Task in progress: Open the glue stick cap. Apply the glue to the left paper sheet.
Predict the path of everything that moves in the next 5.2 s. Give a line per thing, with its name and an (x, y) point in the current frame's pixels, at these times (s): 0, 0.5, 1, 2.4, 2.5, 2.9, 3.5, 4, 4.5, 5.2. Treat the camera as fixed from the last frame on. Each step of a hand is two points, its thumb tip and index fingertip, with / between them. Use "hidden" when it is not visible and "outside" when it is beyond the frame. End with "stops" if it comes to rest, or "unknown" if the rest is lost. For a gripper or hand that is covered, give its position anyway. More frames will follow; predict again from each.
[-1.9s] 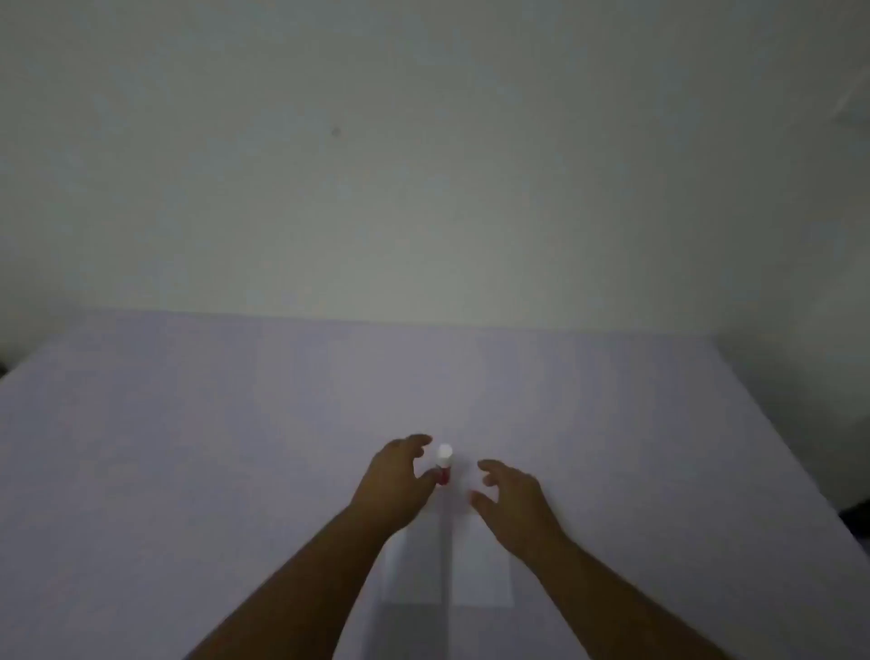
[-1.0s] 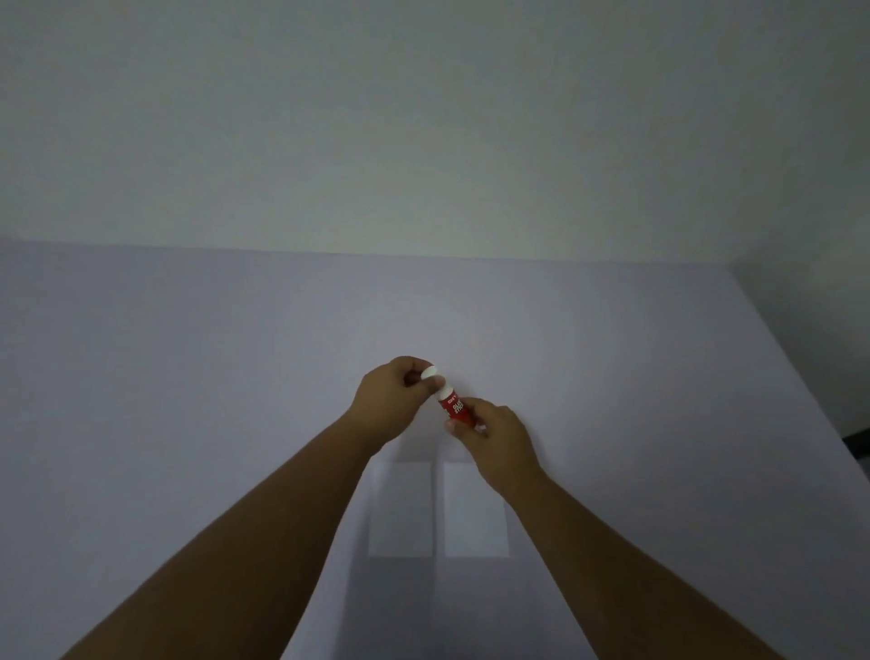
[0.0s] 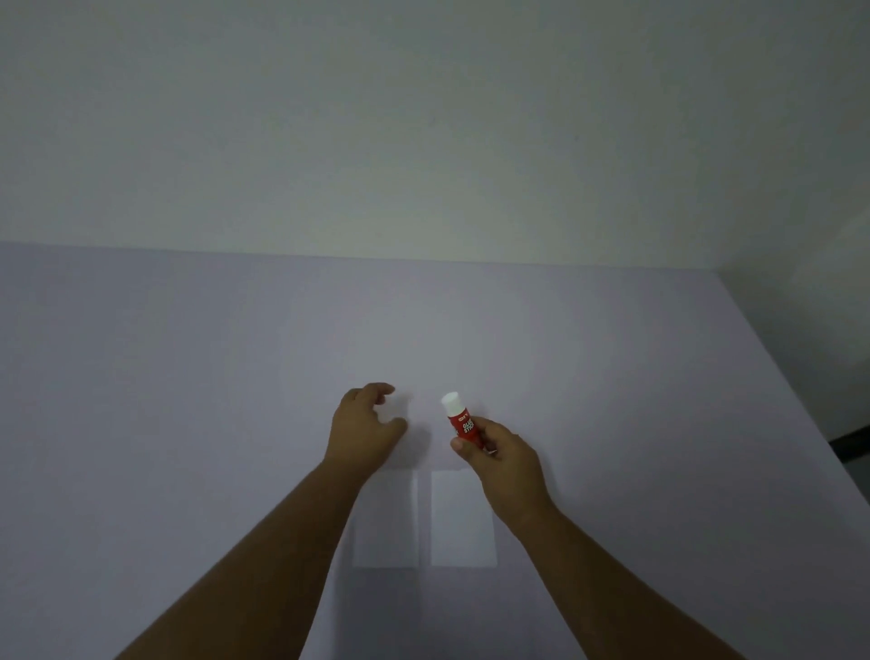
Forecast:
red glue stick: (465, 423) (442, 433) (439, 431) (445, 438) (445, 438) (442, 441) (442, 472) (391, 519) (389, 528) (419, 503)
left hand: (402, 417)/(394, 390) (440, 402)/(440, 396) (435, 403)/(440, 391) (441, 405)/(445, 400) (439, 405)/(445, 400) (437, 410)/(440, 403) (380, 547)/(379, 466) (379, 557)/(372, 466) stops
right hand: (453, 439)/(460, 416) (439, 455)/(451, 422) (465, 434)/(428, 468) (471, 436)/(431, 479) (477, 436)/(427, 482) (468, 440)/(428, 462) (457, 476)/(453, 467) (389, 518)/(388, 504) (385, 521)/(390, 508) (415, 496)/(419, 482)

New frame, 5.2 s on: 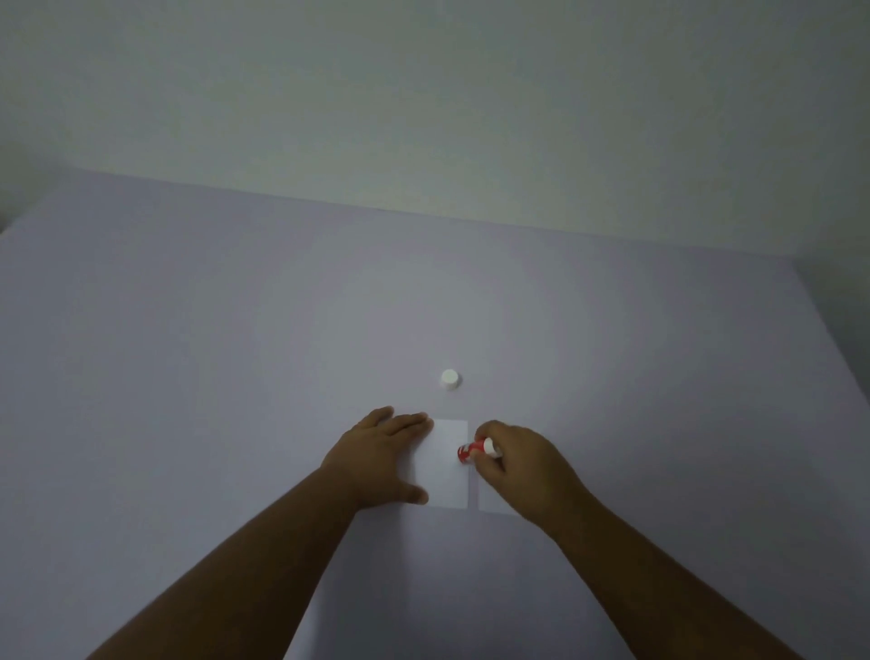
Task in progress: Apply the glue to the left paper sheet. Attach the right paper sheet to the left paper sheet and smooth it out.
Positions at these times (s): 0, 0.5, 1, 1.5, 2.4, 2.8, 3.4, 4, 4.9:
red glue stick: (476, 450) (462, 452) (448, 444) (452, 434) (482, 436) (513, 397) (500, 366) (496, 373) (494, 373)
right hand: (472, 443)/(475, 433) (459, 444)/(462, 432) (445, 436)/(447, 421) (450, 428)/(453, 417) (480, 433)/(481, 422) (521, 406)/(513, 403) (487, 379)/(497, 365) (484, 388)/(494, 363) (467, 462)/(469, 470)

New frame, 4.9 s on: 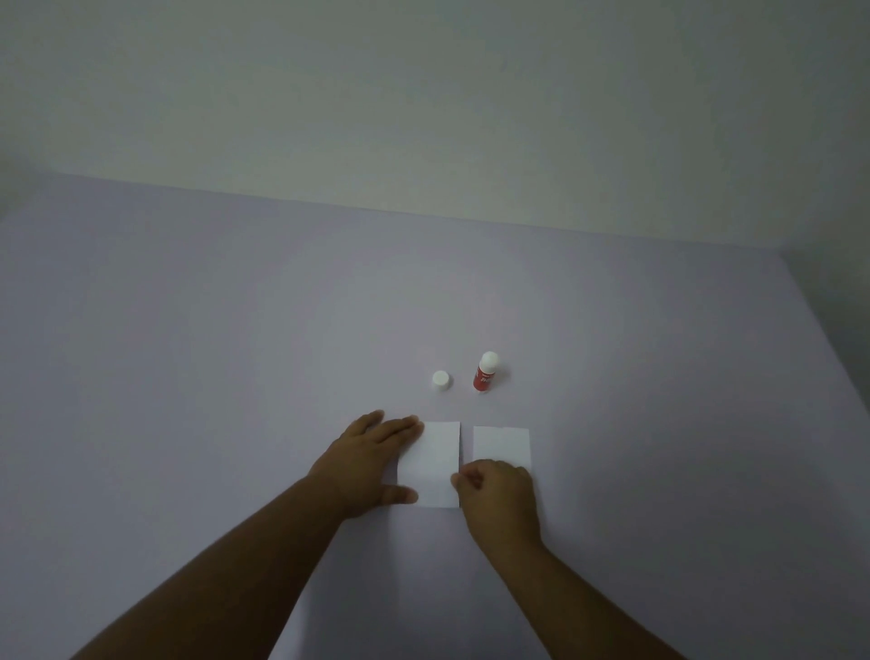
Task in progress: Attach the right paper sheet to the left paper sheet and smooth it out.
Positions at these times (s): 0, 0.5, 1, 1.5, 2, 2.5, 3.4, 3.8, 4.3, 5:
white paper sheet with printed side: (430, 464) (443, 453) (483, 436) (508, 438) (502, 468) stops
left hand: (418, 493)/(415, 417) (413, 450)/(416, 454) (456, 449)/(457, 454) (463, 426)/(496, 465) (470, 471)/(467, 489) (473, 473)/(467, 494) (473, 467)/(462, 473) (492, 497)/(487, 431) stops
right hand: (459, 464)/(460, 472) (472, 461)/(468, 472) (472, 456)/(468, 451) (510, 463)/(506, 460) (535, 476)/(536, 494) (537, 483)/(545, 500) (531, 475)/(538, 489) (516, 498)/(506, 468) (505, 533)/(496, 484) (518, 468)/(509, 425)

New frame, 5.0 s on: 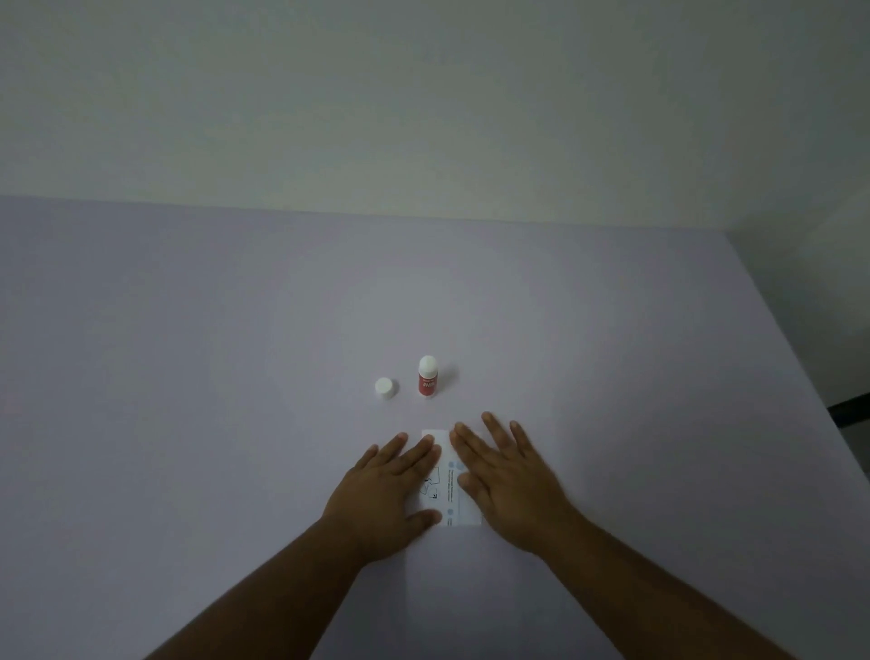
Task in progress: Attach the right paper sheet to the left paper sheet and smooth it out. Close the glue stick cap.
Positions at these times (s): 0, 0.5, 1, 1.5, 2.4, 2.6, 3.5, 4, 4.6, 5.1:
red glue stick: (427, 378) (427, 378) (427, 378) (427, 378) (427, 378) (427, 378) (427, 378) (437, 363) (429, 391) (434, 403)
left hand: (442, 507)/(436, 436) (441, 507)/(436, 435) (440, 507)/(437, 435) (441, 508)/(437, 436) (439, 509)/(438, 437) (438, 511)/(437, 436) (439, 384)/(404, 346) (441, 359)/(438, 359) (435, 379)/(433, 386) (439, 394)/(436, 399)
right hand: (463, 473)/(455, 428) (463, 509)/(450, 474) (470, 535)/(458, 513) (466, 507)/(447, 475) (482, 468)/(467, 433) (474, 470)/(466, 428) (472, 427)/(473, 399) (469, 377)/(455, 384) (459, 414)/(448, 417) (440, 438)/(455, 431)

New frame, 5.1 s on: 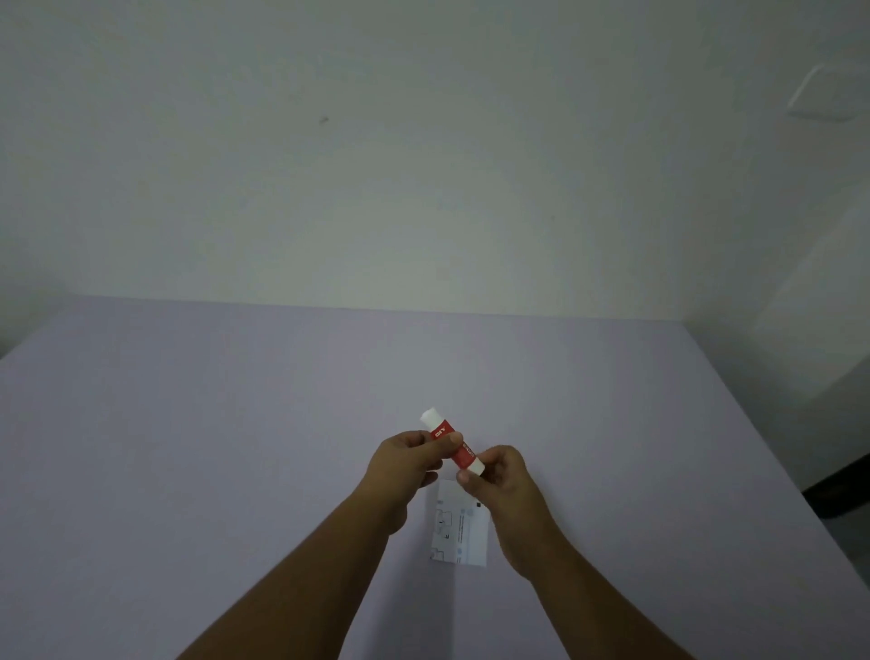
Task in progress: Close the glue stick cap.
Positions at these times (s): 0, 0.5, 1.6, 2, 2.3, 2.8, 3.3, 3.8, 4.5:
white glue stick cap: (408, 443) (408, 443) (408, 443) (408, 443) (408, 443) (407, 448) (419, 425) (427, 426) (459, 420)
left hand: (456, 433)/(454, 441) (455, 437)/(450, 447) (453, 438)/(442, 450) (451, 435)/(437, 450) (458, 442)/(443, 456) (411, 452)/(410, 430) (416, 421)/(421, 422) (426, 422)/(429, 419) (414, 433)/(409, 414)
right hand: (457, 470)/(468, 466) (474, 459)/(464, 466) (462, 462)/(455, 470) (446, 472)/(465, 468) (451, 473)/(468, 472) (457, 460)/(464, 466) (454, 468)/(456, 469) (453, 467)/(455, 467) (448, 447)/(455, 438)

